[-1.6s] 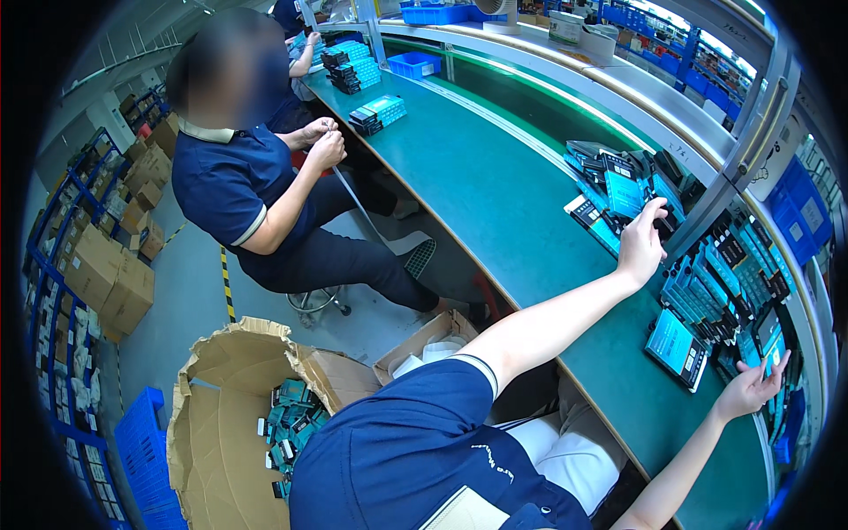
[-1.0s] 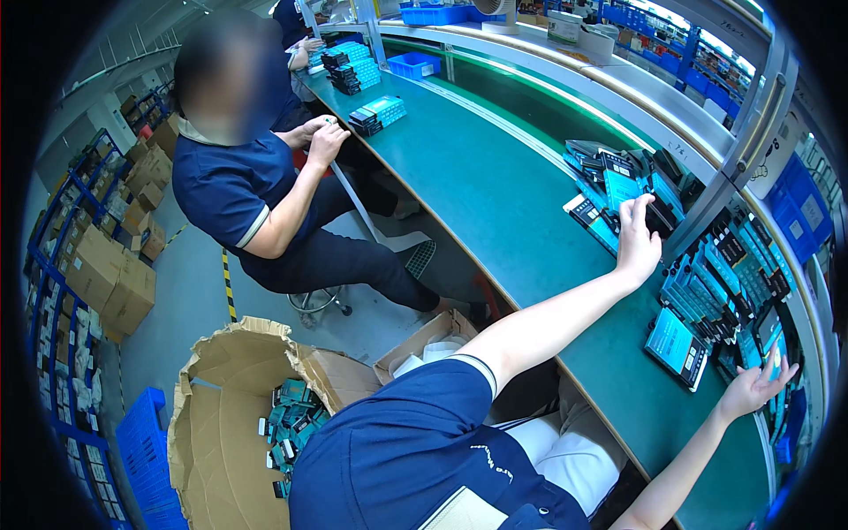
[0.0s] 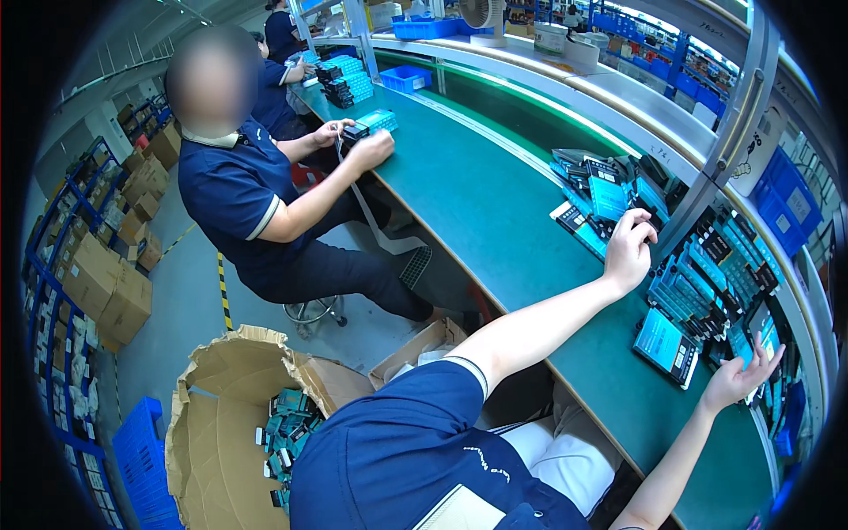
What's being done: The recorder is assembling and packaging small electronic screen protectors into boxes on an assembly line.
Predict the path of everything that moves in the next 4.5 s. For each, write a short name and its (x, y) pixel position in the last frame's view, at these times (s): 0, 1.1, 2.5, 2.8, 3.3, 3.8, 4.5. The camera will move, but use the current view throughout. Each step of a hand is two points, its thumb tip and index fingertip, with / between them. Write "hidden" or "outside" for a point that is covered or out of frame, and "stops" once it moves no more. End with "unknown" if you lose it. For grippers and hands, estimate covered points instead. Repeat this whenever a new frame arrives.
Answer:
left hand: (643, 241)/(648, 242) (641, 514)/(660, 491) (247, 303)/(258, 316) (315, 386)/(325, 389) (333, 387)/(337, 390) (355, 366)/(351, 371) (467, 406)/(450, 396)
right hand: (744, 360)/(773, 345) (715, 347)/(713, 339) (737, 346)/(741, 335) (684, 353)/(687, 342) (631, 427)/(627, 421) (648, 478)/(648, 468) (666, 457)/(672, 438)

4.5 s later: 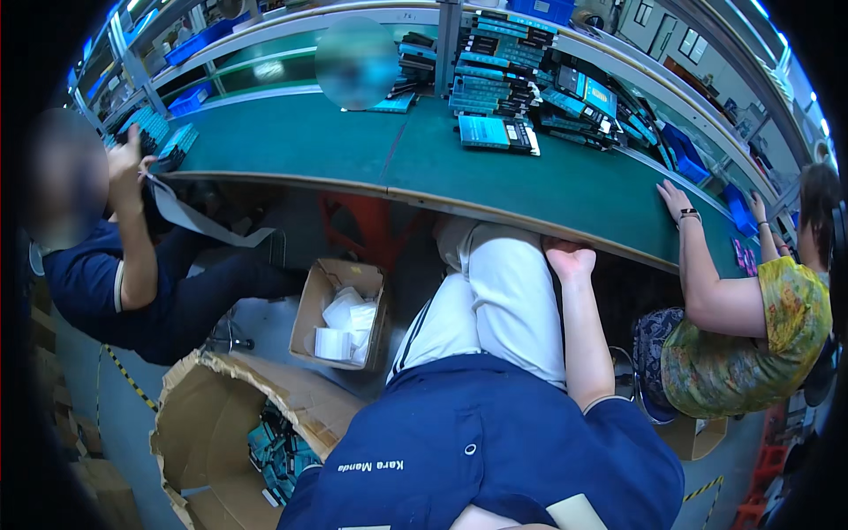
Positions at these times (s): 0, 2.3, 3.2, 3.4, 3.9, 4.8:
bunch of teal and black boxes: hidden (333, 416) (332, 422) (305, 394) (305, 391) (306, 412)
left hand: (389, 325)/(371, 331) (326, 409)/(330, 430) (315, 415)/(320, 412) (300, 403)/(314, 411) (295, 397)/(320, 422) (302, 424)/(316, 424)
right hand: (583, 233)/(575, 215) (567, 209)/(584, 208) unknown

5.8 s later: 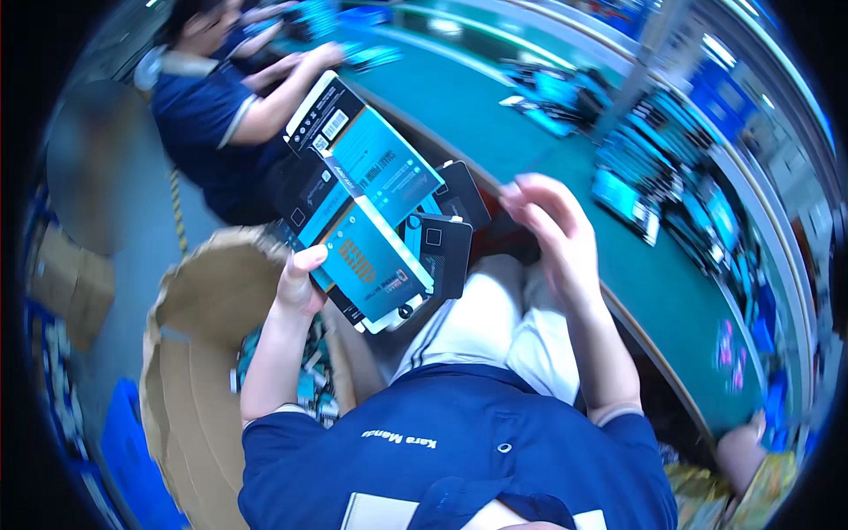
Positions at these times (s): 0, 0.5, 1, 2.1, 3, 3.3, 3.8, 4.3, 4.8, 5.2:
bunch of teal and black boxes: (374, 219) (589, 170) (627, 161) (648, 206) (692, 281) (691, 288) (704, 276) (691, 258) (666, 235) (667, 199)
left hand: (316, 252)/(345, 209) (564, 156)/(562, 146) (603, 184)/(577, 152) (618, 296)/(606, 161) (658, 240)/(658, 230) (679, 264)/(660, 264) (670, 273)/(682, 220) (648, 308)/(660, 210) (671, 243)/(690, 217) (689, 190)/(672, 199)
right hand: (518, 216)/(516, 191) (696, 202)/(692, 183) (622, 242)/(641, 219) (654, 273)/(630, 249) (702, 324)/(681, 288) (702, 319)/(688, 301) (677, 340)/(684, 291) (671, 312)/(686, 272) (660, 263)/(657, 251) (692, 206)/(666, 198)

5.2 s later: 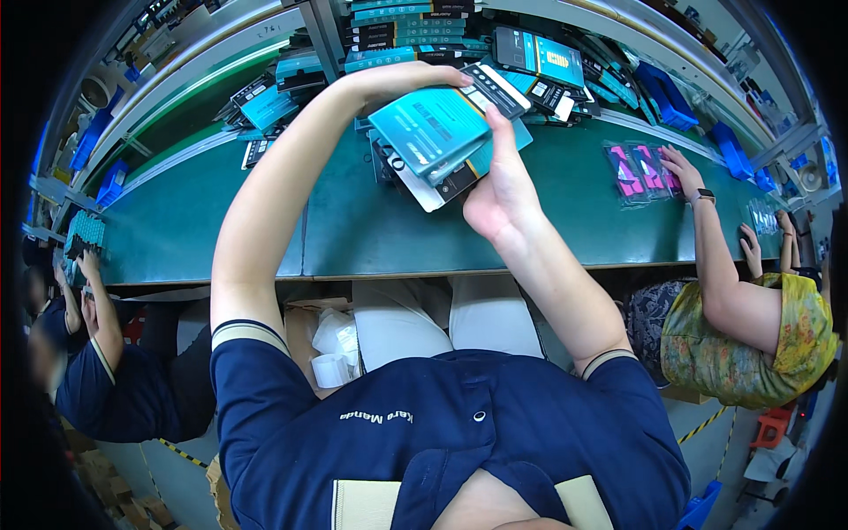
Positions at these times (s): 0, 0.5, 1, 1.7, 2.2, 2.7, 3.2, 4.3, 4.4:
bunch of teal and black boxes: (448, 132) (442, 124) (457, 108) (459, 104) (452, 134) stops
teal screen protector box: hidden hidden hidden hidden (488, 166) (464, 224) (455, 198) (289, 216) (289, 215)
clear tray with pink item: (625, 174) (625, 174) (625, 174) (625, 174) (617, 173) (535, 218) hidden hidden hidden
left hand: (475, 78)/(466, 96) (450, 154)/(470, 69) (434, 151)/(479, 66) (439, 127)/(485, 78) (475, 192)/(492, 168) (478, 256)/(469, 203) (486, 222)/(429, 174) (270, 223)/(262, 190) (278, 211)/(275, 175)
right hand: (490, 102)/(455, 108) (499, 116)/(457, 124) (459, 141)/(443, 143) (475, 155)/(469, 155) (603, 190)/(620, 182) (549, 240)/(546, 216) (486, 194)/(460, 176) (606, 170)/(618, 161) (620, 179)/(635, 171)

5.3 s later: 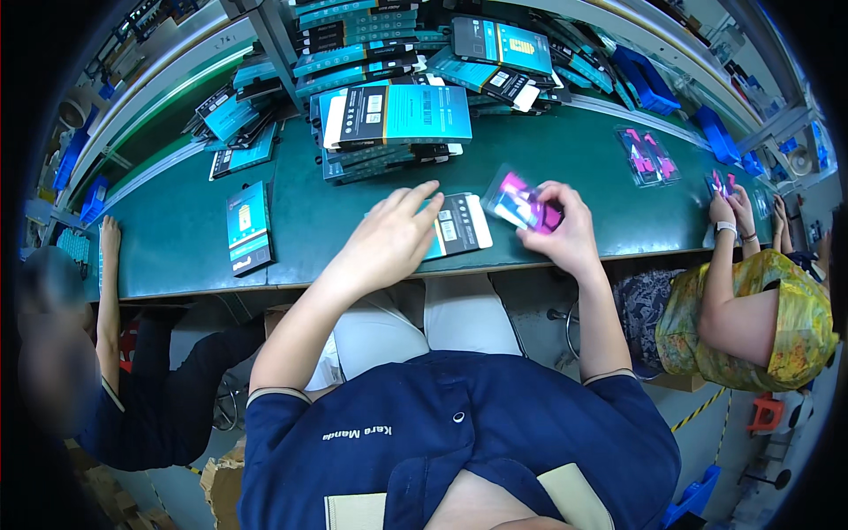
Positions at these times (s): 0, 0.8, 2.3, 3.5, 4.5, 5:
teal screen protector box: (435, 228) (426, 192) (250, 227) (250, 227) (250, 227) hidden
teal screen protector box: (398, 115) (398, 115) (394, 236) (422, 219) (364, 231) (248, 226)
teal screen protector box: hidden hidden (388, 105) (388, 105) (388, 105) (390, 154)
left hand: (436, 239)/(437, 196) (447, 204)/(396, 167) (388, 234)/(369, 193) (453, 255)/(432, 183) (336, 228)/(293, 190) (371, 230)/(341, 177)
right hand: (529, 227)/(546, 201) (457, 184)/(442, 165) (623, 144)/(634, 143) (467, 234)/(459, 207) (391, 282)/(419, 268) (455, 189)/(458, 186)

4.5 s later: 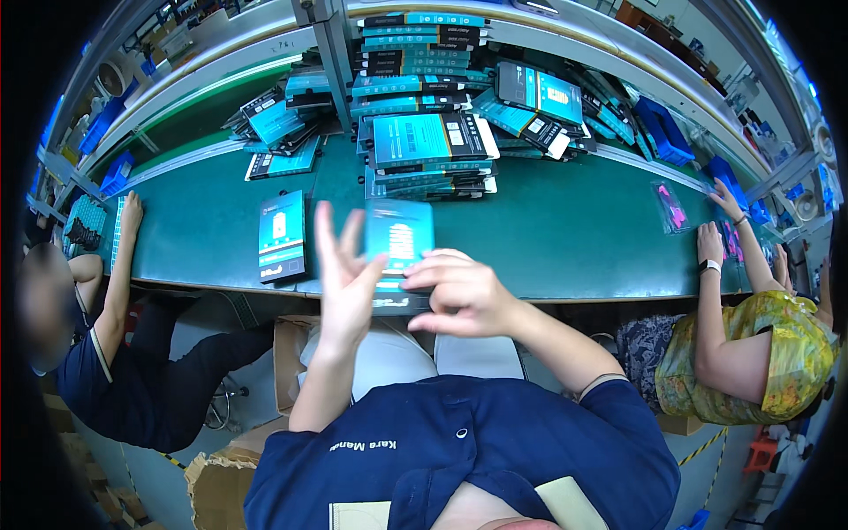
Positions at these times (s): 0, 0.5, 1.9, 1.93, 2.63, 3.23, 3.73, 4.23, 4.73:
teal screen protector box: (399, 254) (285, 233) (285, 233) (285, 233) hidden hidden hidden hidden hidden
teal screen protector box: (431, 138) (430, 185) (449, 223) (452, 227) (294, 218) (289, 230) stops
teal screen protector box: hidden (431, 143) (431, 143) (431, 143) (431, 143) (391, 267) (433, 262) (436, 269) (444, 223)
clear tray with pink item: hidden hidden hidden hidden hidden hidden (630, 204) (493, 275) hidden
left hand: (373, 249)/(332, 206) (404, 255)/(387, 201) (448, 217)/(422, 203) (448, 217)/(424, 203) (299, 244)/(271, 211) (428, 331)/(458, 276) (460, 270)/(455, 227) (460, 300)/(458, 240) (462, 238)/(415, 216)
right hand: (420, 305)/(449, 295) (485, 225)/(488, 223) (476, 227)/(469, 213) (476, 225)/(473, 212) (402, 235)/(413, 216) (538, 243)/(531, 233) (621, 218)/(627, 203) (492, 300)/(483, 253) (461, 225)/(443, 208)

